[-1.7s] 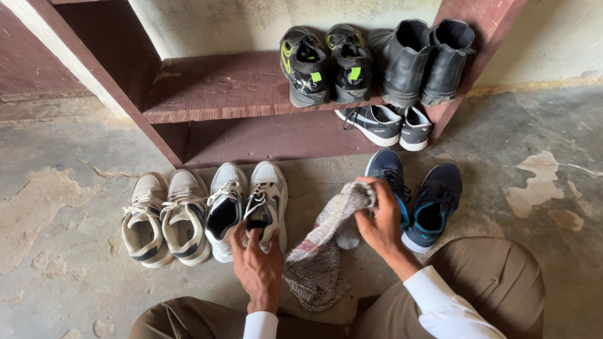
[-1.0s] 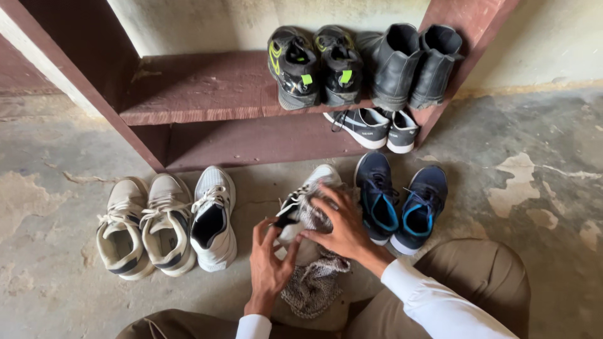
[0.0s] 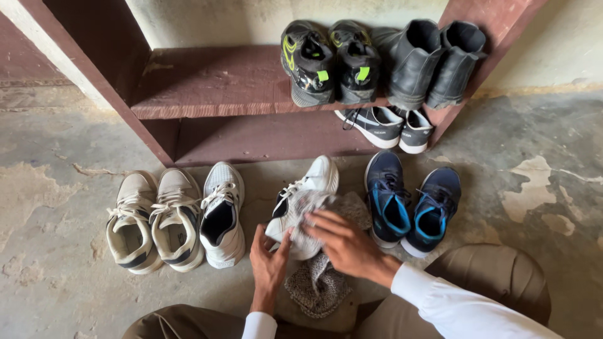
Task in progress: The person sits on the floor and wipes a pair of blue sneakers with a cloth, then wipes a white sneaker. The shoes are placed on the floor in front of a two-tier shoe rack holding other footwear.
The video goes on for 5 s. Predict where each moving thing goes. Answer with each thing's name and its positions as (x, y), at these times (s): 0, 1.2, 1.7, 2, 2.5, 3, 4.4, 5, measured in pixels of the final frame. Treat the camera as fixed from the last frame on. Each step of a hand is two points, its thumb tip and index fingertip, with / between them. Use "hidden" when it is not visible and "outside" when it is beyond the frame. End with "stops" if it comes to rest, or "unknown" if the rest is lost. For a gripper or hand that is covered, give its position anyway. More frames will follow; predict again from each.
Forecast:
left hand: (291, 229)/(279, 226) (286, 229)/(275, 225) (300, 243)/(269, 221) (307, 241)/(257, 218) (298, 238)/(283, 230) (304, 239)/(291, 231) (293, 241)/(284, 233) (305, 242)/(286, 228)
right hand: (324, 238)/(305, 229) (340, 211)/(324, 190) (326, 234)/(302, 225) (336, 209)/(326, 178) (336, 236)/(313, 207) (332, 209)/(325, 164) (312, 239)/(295, 221) (320, 209)/(315, 183)

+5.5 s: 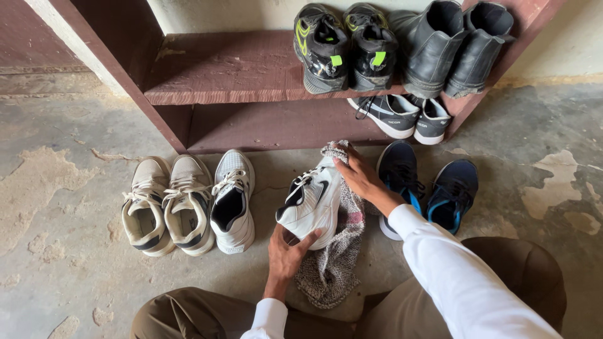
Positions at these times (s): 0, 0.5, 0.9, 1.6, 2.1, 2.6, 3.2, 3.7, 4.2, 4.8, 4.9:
white sneaker with black swoosh: (312, 202) (310, 198) (309, 195) (305, 201) (306, 193) (320, 199) (318, 198) (307, 194) (295, 191) (289, 188) (278, 189)
gray knitted cloth: (337, 237) (330, 249) (329, 245) (329, 249) (324, 238) (327, 253) (332, 252) (332, 245) (323, 236) (325, 239) (330, 246)
left hand: (319, 232)/(299, 218) (313, 230)/(295, 217) (306, 230)/(295, 217) (309, 230)/(291, 216) (296, 232)/(292, 217) (298, 224)/(301, 215) (314, 231)/(286, 216) (297, 218)/(275, 211) (279, 223)/(287, 218) (273, 221)/(290, 216) (266, 221)/(282, 216)
right hand: (335, 159)/(333, 143) (330, 213)/(321, 185) (321, 232)/(309, 202) (329, 195)/(328, 165) (319, 255)/(305, 219) (319, 243)/(338, 197) (345, 237)/(326, 217) (342, 237)/(322, 220) (317, 255)/(308, 253) (333, 232)/(323, 222) (352, 218)/(344, 200)

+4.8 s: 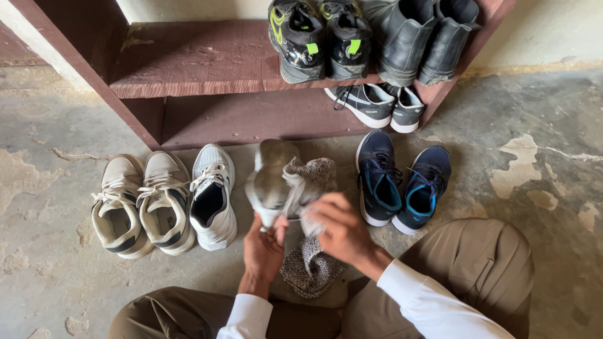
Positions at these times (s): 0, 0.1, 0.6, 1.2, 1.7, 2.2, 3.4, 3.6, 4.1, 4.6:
white sneaker with black swoosh: (271, 182) (260, 183) (297, 200) (296, 197) (294, 194) (296, 199) (293, 196) stops
gray knitted cloth: (310, 229) (315, 236) (318, 244) (319, 233) (317, 233) (324, 228) (319, 230) (327, 227) (330, 224) (321, 228)
left hand: (256, 215)/(273, 209) (249, 216)/(265, 210) (281, 229)/(298, 237) (296, 221)/(295, 244) (287, 231)/(293, 241) (294, 220)/(298, 248) (290, 220)/(295, 243) (294, 218)/(297, 244) (292, 217)/(297, 245) (289, 218)/(292, 242)
right hand: (317, 222)/(306, 213) (335, 208)/(326, 190) (312, 222)/(307, 196) (308, 208)/(305, 181) (296, 232)/(283, 205) (314, 178)/(320, 146) (307, 206)/(287, 182) (317, 174)/(319, 145) (331, 163)/(329, 158) (311, 199)/(293, 181)

